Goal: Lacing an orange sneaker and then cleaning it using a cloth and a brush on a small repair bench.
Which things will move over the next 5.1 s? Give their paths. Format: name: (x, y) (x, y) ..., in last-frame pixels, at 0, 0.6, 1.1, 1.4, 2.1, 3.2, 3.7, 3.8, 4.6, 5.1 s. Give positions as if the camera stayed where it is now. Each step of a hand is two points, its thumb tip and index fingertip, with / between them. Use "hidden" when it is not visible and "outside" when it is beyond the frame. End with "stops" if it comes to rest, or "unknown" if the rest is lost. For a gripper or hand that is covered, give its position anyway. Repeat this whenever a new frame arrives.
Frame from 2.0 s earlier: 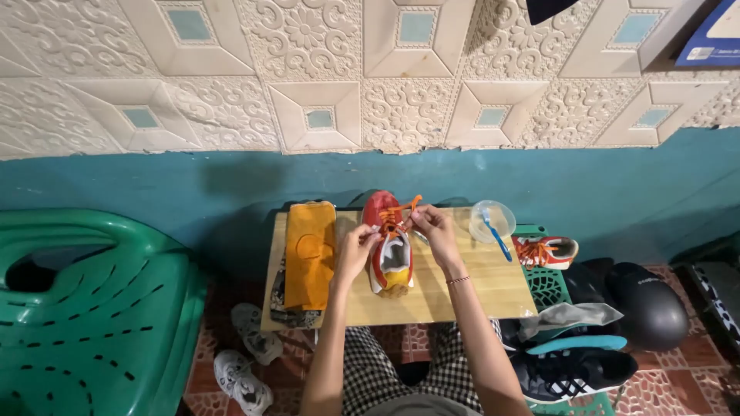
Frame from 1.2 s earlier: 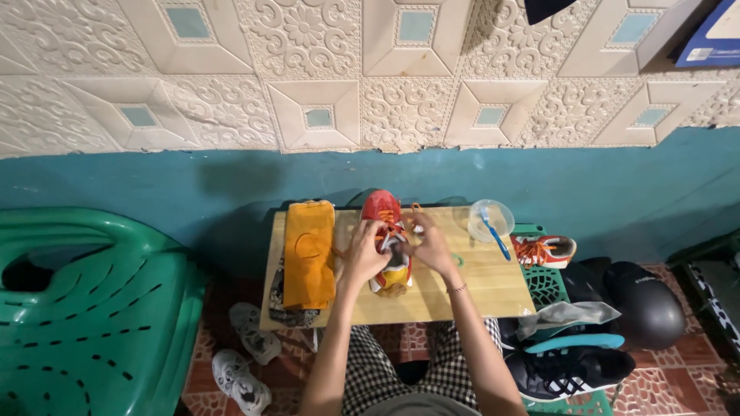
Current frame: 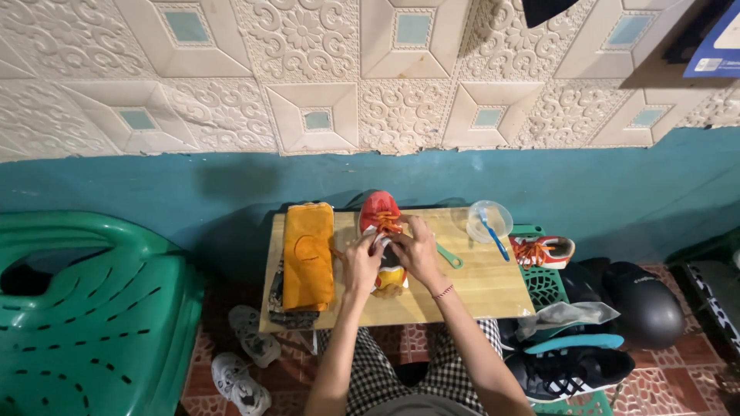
left hand: (380, 241)/(379, 233) (370, 243)/(376, 267) (394, 221)/(394, 211) (393, 222)/(391, 219) (388, 228)/(389, 235) (365, 229)/(357, 233) (344, 222)/(336, 224) (343, 222)/(335, 224) (339, 223)/(333, 225) (341, 231)/(333, 234)
right hand: (390, 243)/(392, 241) (401, 234)/(397, 226) (395, 225)/(391, 220) (402, 230)/(395, 226) (394, 234)/(387, 223) (414, 222)/(412, 228) (391, 257)/(396, 244) (393, 261)/(395, 250) (388, 254)/(392, 249) (424, 213)/(424, 217)

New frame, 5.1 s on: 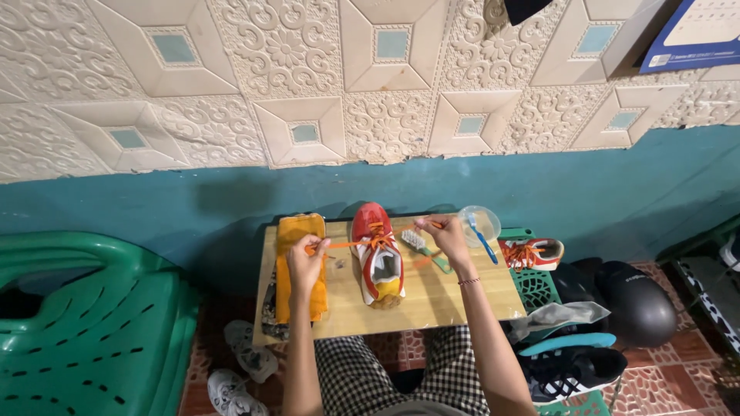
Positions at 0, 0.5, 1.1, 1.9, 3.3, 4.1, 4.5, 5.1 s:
left hand: (333, 241)/(325, 244) (370, 248)/(373, 235) (363, 247)/(362, 249) (373, 231)/(375, 226) (379, 229)/(376, 226) (378, 226)/(375, 226) (365, 235)/(362, 235) (358, 234)/(356, 235)
right hand: (413, 219)/(413, 223) (392, 245)/(392, 235) (406, 244)/(405, 244) (385, 223)/(385, 224) (385, 233)/(380, 226) (377, 235)/(383, 220) (386, 236)/(393, 234) (407, 229)/(406, 233)

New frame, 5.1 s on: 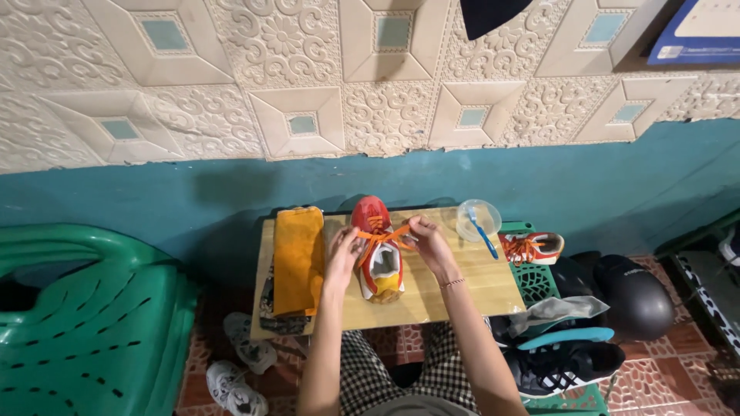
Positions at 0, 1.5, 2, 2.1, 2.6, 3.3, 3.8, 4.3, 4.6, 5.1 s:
left hand: (359, 227)/(357, 227) (335, 237)/(335, 239) (331, 229)/(333, 220) (336, 224)/(338, 210) (378, 216)/(374, 206) (387, 224)/(380, 216) (382, 220)/(374, 218) (378, 218)/(372, 217) (371, 223)/(365, 222) (349, 237)/(344, 235)
right hand: (409, 222)/(408, 225) (422, 229)/(423, 234) (428, 223)/(427, 227) (433, 214)/(427, 220) (391, 218)/(391, 199) (387, 215)/(386, 212) (378, 238)/(380, 226) (377, 224)/(383, 221) (381, 227)/(390, 225) (397, 235)/(406, 234)

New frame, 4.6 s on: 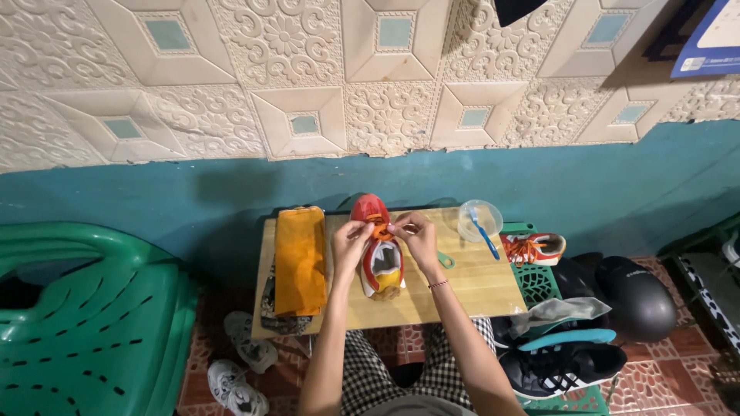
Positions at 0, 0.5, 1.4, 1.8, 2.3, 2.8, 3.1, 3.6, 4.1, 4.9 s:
folded yellow-orange cloth: (301, 260) (301, 260) (301, 259) (305, 252) (353, 203) (389, 211) (337, 227) (302, 252) (285, 253) (299, 255)
black-and-white patterned cloth: (269, 303) (269, 303) (269, 303) (269, 303) (269, 303) (269, 303) (269, 303) (324, 248) (321, 276) (432, 271)
left hand: (374, 224)/(368, 223) (352, 237)/(347, 235) (325, 250)/(312, 241) (308, 232)/(307, 230) (343, 191)/(341, 189) (388, 217)/(361, 195) (316, 231)/(299, 209) (286, 242)/(278, 230) (276, 246)/(264, 228) (416, 273)/(392, 227)
right hand: (385, 228)/(393, 225) (400, 236)/(409, 234) (431, 241)/(429, 232) (422, 232)/(419, 220) (380, 206)/(389, 186) (388, 214)/(402, 191) (355, 217)/(357, 205) (322, 257)/(335, 235) (326, 243)/(329, 235) (410, 242)/(422, 228)

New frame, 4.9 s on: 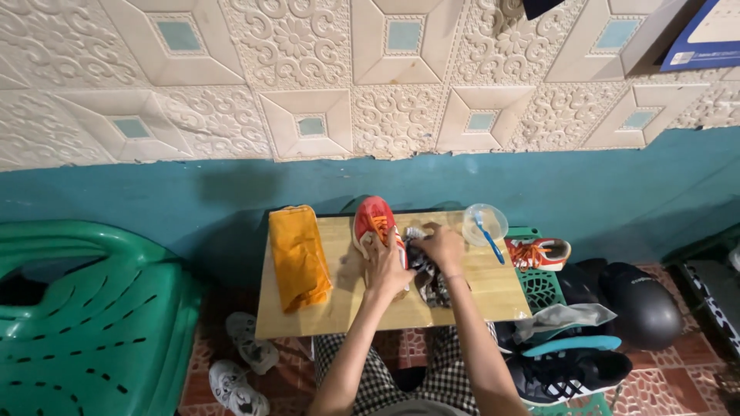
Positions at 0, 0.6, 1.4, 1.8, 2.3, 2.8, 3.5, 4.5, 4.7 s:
black-and-white patterned cloth: (429, 270) (436, 259) (392, 226) (366, 242) (394, 223) (369, 242) (386, 240) (415, 230) (416, 227)
left hand: (415, 274)/(392, 228) (390, 267)/(357, 243) (362, 242)/(342, 235) (370, 260)/(340, 233) (382, 264)/(340, 229) (378, 267)/(338, 228) (380, 266)/(345, 231) (385, 264)/(359, 232) (383, 262)/(358, 233)
right hand: (410, 243)/(422, 229) (443, 221)/(447, 218) (394, 219)/(385, 204) (361, 260)/(351, 248) (375, 224)/(373, 218) (378, 254)/(369, 252) (385, 248)/(374, 238) (415, 210)/(399, 208) (420, 204)/(406, 196)

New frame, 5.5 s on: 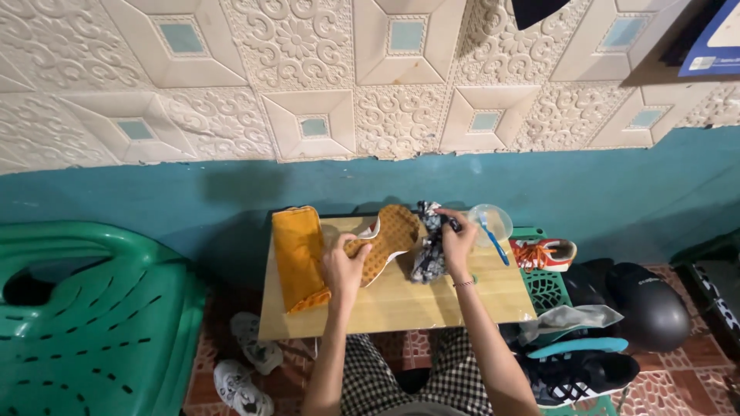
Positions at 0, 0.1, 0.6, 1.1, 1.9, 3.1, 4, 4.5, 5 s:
black-and-white patterned cloth: (430, 243) (432, 239) (416, 220) (375, 242) (369, 281) (397, 250) (400, 243) (391, 253) (408, 245)
left hand: (370, 245)/(356, 237) (370, 245)/(360, 238) (391, 289)/(360, 240) (376, 283)/(350, 234) (366, 278)/(344, 236) (375, 281)/(349, 242) stops
right hand: (447, 227)/(436, 205) (452, 223)/(441, 204) (436, 211)/(440, 187) (371, 241)/(370, 227) (350, 261)/(350, 259) (390, 217)/(387, 213) (399, 206)/(396, 202) (385, 223)/(378, 220) (406, 212)/(403, 203)

